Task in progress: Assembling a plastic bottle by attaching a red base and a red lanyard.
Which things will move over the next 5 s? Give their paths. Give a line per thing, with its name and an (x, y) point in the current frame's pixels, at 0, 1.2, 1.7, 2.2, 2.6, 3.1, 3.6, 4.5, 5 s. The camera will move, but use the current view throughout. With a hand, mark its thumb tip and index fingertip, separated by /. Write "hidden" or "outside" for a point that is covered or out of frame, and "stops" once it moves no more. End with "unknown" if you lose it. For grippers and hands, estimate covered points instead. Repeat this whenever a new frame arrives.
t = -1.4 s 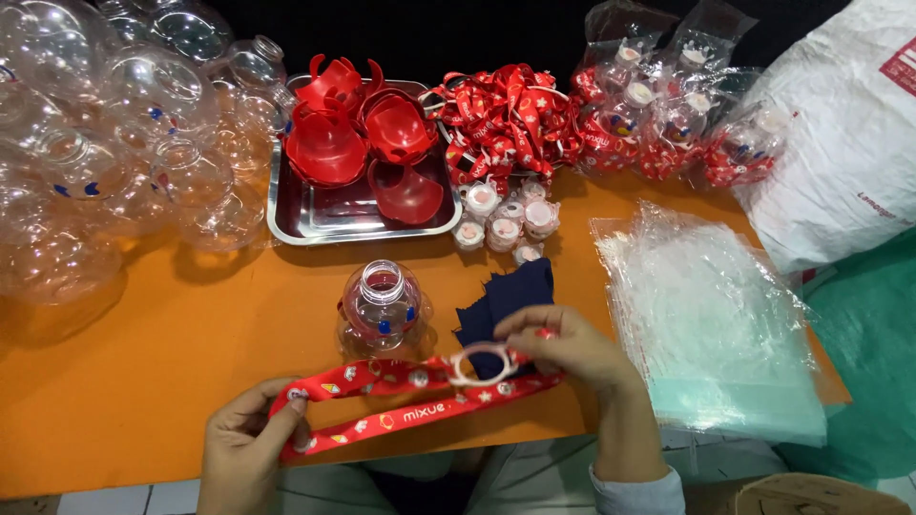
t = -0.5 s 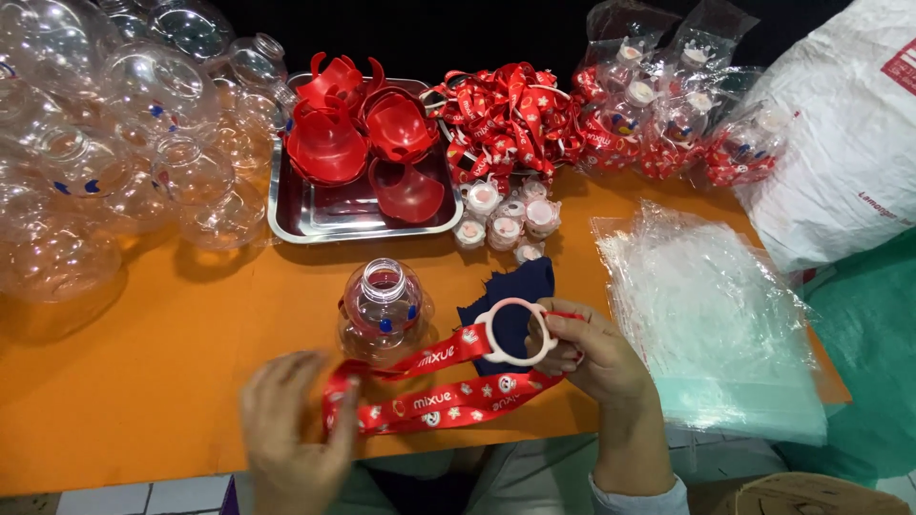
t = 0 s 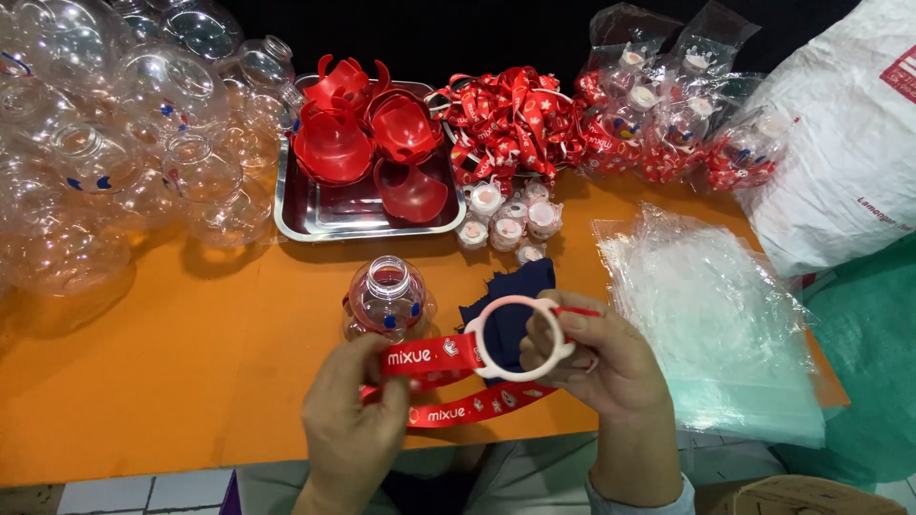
red Mixue lanyard with white ring: (479, 365) (490, 343) (425, 381) (475, 350) (470, 362) (464, 340) (452, 345) (464, 351) (378, 349)
left hand: (400, 372)/(385, 348) (363, 362)/(362, 328) (249, 371)/(257, 328) (349, 377)/(330, 327) (485, 401)/(478, 334) (377, 367)/(378, 330) (306, 368)/(298, 333) (454, 383)/(461, 332) (236, 342)/(240, 313)
right hand: (559, 323)/(559, 343) (673, 290)/(658, 319) (565, 340)/(571, 388) (613, 307)/(588, 307) (506, 394)/(469, 331) (555, 307)/(537, 291) (577, 297)/(576, 281) (524, 327)/(508, 298) (524, 322)/(528, 308)

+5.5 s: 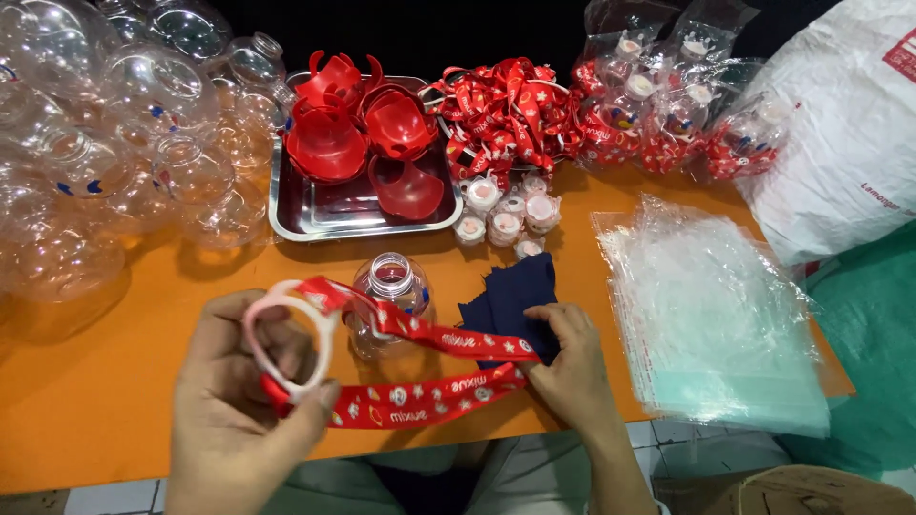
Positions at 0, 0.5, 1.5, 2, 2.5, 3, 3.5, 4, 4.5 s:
red Mixue lanyard with white ring: (379, 358) (428, 385) (417, 374) (422, 375) (414, 377) (437, 374) (445, 351) (414, 367) (397, 369)
left hand: (331, 385)/(281, 312) (431, 429)/(421, 326) (372, 412)/(371, 355) (348, 366)/(330, 408) (307, 371)/(355, 360) (319, 373)/(348, 388) (302, 352)/(305, 322) (201, 389)/(255, 364) (284, 369)/(258, 361)
right hand: (517, 350)/(527, 315) (454, 418)/(467, 326) (524, 350)/(515, 324) (520, 344)/(507, 345) (559, 335)/(540, 318) (589, 329)/(577, 308) (610, 324)/(602, 320) (596, 305)/(603, 329) (517, 357)/(526, 340)

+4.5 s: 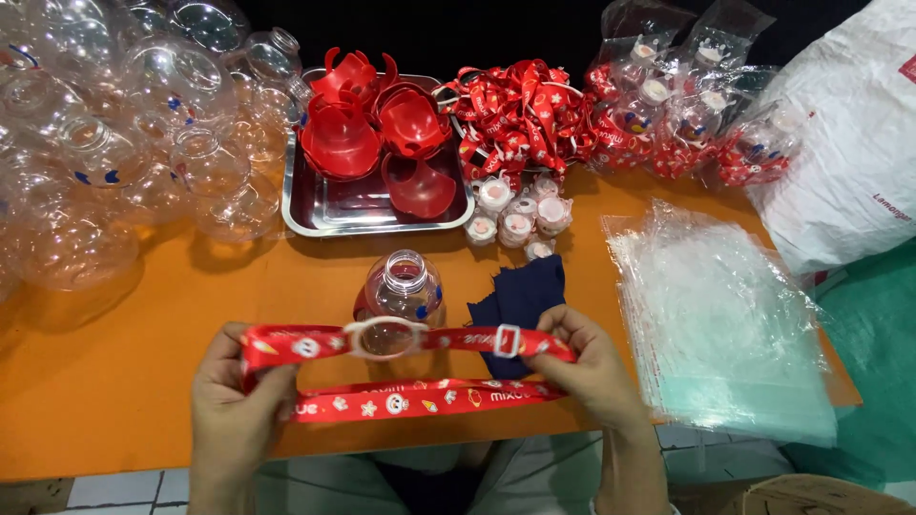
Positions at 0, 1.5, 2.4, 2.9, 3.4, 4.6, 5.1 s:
red Mixue lanyard with white ring: (408, 365) (380, 378) (439, 373) (415, 368) (439, 368) (413, 367) (408, 371)
left hand: (296, 362)/(270, 353) (295, 366)/(302, 343) (345, 376)/(351, 351) (261, 362)/(255, 355) (357, 377)/(392, 322) (269, 392)/(261, 384) (288, 400)/(278, 362)
right hand: (527, 356)/(536, 339) (379, 395)/(381, 367) (495, 313)/(476, 342) (501, 309)/(479, 333) (466, 351)/(452, 328) (548, 339)/(541, 327) (519, 365)/(517, 336)

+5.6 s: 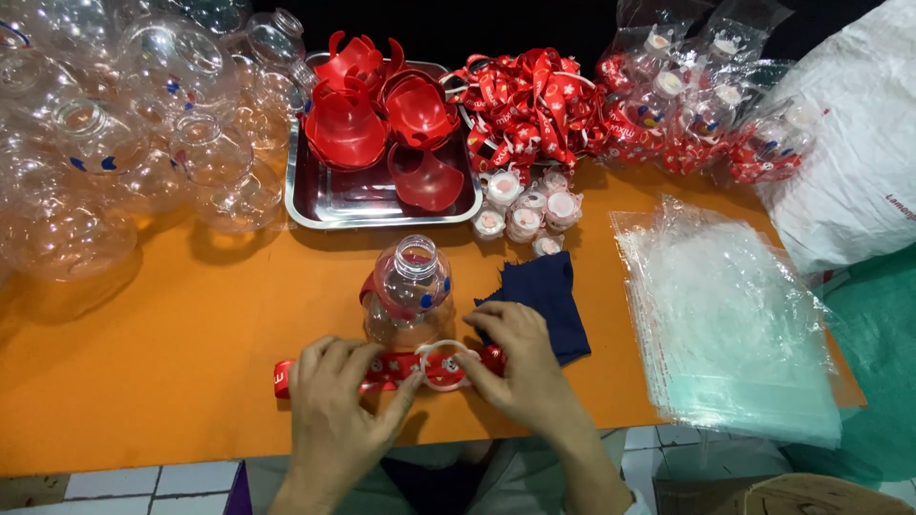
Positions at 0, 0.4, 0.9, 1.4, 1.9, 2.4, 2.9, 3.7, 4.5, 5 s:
red Mixue lanyard with white ring: (415, 368) (422, 370) (428, 365) (428, 352) (415, 349) (417, 342) (415, 344) (417, 351) stops
clear snowman bottle with red base: (409, 292) (409, 292) (409, 292) (409, 292) (409, 292) (424, 302) (422, 318) stops
left hand: (420, 377)/(383, 355) (429, 381)/(407, 371) (452, 375)/(406, 330) (431, 327)/(417, 327) (405, 296)/(387, 257) (397, 296)/(390, 288) (383, 280)/(379, 284) (388, 266)/(383, 278) (373, 276)/(382, 292) (371, 280)/(380, 294)
right hand: (456, 355)/(464, 323) (452, 359)/(455, 354) (475, 351)/(468, 337) (459, 300)/(450, 265) (443, 287)/(437, 252) (446, 280)/(445, 280) (442, 270)/(453, 298) (449, 274)/(455, 305) (454, 283)/(457, 306) (452, 284)/(451, 300)

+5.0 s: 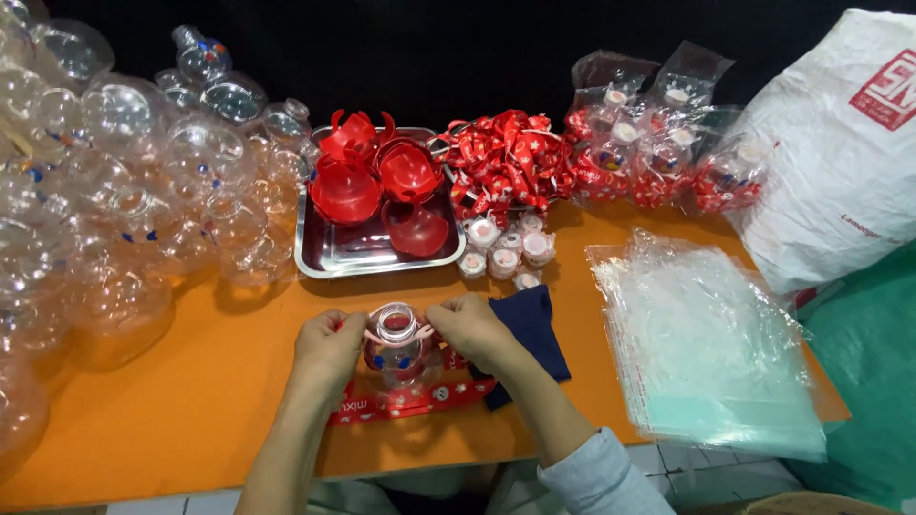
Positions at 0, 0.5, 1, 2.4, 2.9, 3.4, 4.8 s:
red Mixue lanyard with white ring: (401, 386) (398, 379) (397, 382) (386, 386) stops
left hand: (361, 322)/(369, 333) (369, 306)/(360, 333) (362, 320)/(358, 337) (361, 327)/(359, 347) (359, 328)/(363, 340) (364, 360)/(364, 336) (388, 367)/(369, 355)
right hand: (431, 323)/(432, 336) (420, 306)/(440, 335) (422, 315)/(436, 343) (438, 325)/(434, 333) (396, 383)/(426, 343) (407, 380)/(429, 327) (412, 374)/(419, 359)

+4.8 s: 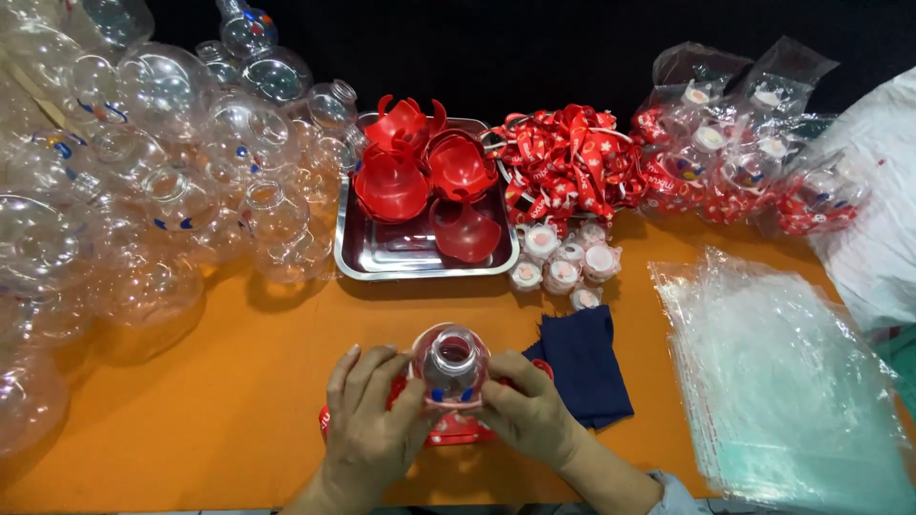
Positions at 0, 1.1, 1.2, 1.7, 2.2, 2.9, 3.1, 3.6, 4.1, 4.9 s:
left hand: (443, 400)/(420, 382) (441, 409)/(421, 343) (446, 412)/(423, 348) (433, 400)/(422, 345) (420, 390)/(425, 339) (392, 372)/(359, 423) (407, 380)/(403, 413) (390, 377)/(406, 391) (406, 400)/(398, 425) (395, 387)/(393, 409)
right hand: (468, 407)/(476, 391) (487, 402)/(476, 391) (502, 384)/(488, 382) (475, 394)/(495, 374) (476, 395)/(490, 376) (503, 377)/(497, 352) (510, 376)/(497, 353) (439, 413)/(462, 318) (438, 417)/(467, 324) (450, 414)/(468, 328)

